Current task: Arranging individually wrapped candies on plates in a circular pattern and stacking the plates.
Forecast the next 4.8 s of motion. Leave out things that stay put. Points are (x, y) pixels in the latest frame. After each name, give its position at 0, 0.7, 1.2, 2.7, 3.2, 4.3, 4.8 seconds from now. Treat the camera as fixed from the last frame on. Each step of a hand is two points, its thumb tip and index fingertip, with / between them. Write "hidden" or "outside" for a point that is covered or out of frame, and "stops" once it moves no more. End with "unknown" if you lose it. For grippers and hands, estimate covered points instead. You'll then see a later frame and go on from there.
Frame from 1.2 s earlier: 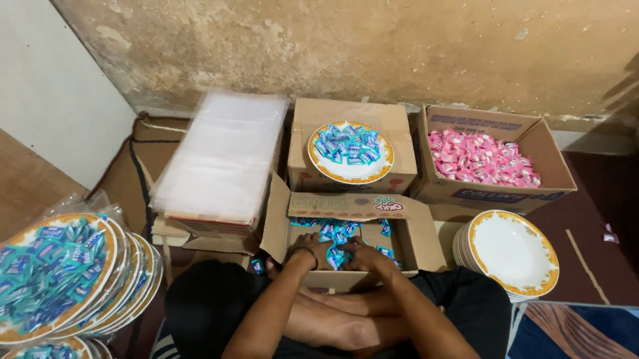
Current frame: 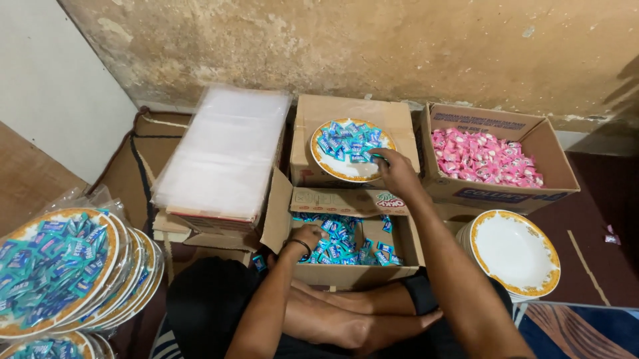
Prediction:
handful of blue wrapped candies: (321, 236) (317, 234) (350, 194) hidden hidden hidden hidden
handful of blue wrapped candies: hidden hidden hidden hidden (350, 258) (366, 237) (366, 205)
left hand: (321, 231)/(326, 234) (318, 239)/(324, 233) (351, 189)/(354, 189) (339, 251)/(332, 222) (328, 264)/(333, 254) (323, 234)/(327, 227) (316, 234)/(324, 226)
right hand: (377, 161)/(369, 152) (367, 169)/(362, 161) (371, 223)/(364, 215) (341, 263)/(348, 230) (348, 263)/(348, 258) (363, 239)/(363, 234) (362, 209)/(364, 212)

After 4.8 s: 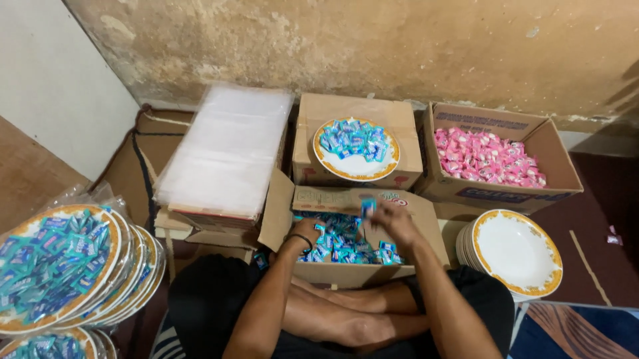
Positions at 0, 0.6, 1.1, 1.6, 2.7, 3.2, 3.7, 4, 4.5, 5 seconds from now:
handful of blue wrapped candies: (369, 206) (364, 166) (363, 159) (368, 157) hidden hidden hidden hidden hidden hidden
handful of blue wrapped candies: (318, 228) (322, 237) (322, 239) (322, 231) (343, 158) hidden hidden hidden hidden hidden
handful of blue wrapped candies: hidden hidden hidden hidden hidden hidden hidden (326, 238) (322, 227) (318, 224)
left hand: (319, 234)/(326, 227) (317, 241)/(324, 238) (319, 241)/(323, 239) (320, 239)/(324, 235) (371, 178)/(361, 160) (337, 264)/(332, 234) (331, 257)/(336, 254) (328, 240)/(328, 234) (326, 227)/(327, 224) (324, 225)/(324, 221)
right hand: (365, 210)/(367, 213) (367, 173)/(359, 164) (363, 166)/(362, 158) (375, 180)/(369, 176) (363, 240)/(359, 237) (341, 260)/(344, 241) (355, 249)/(350, 247) (361, 243)/(355, 244) (362, 244)/(354, 237) (362, 242)/(358, 236)

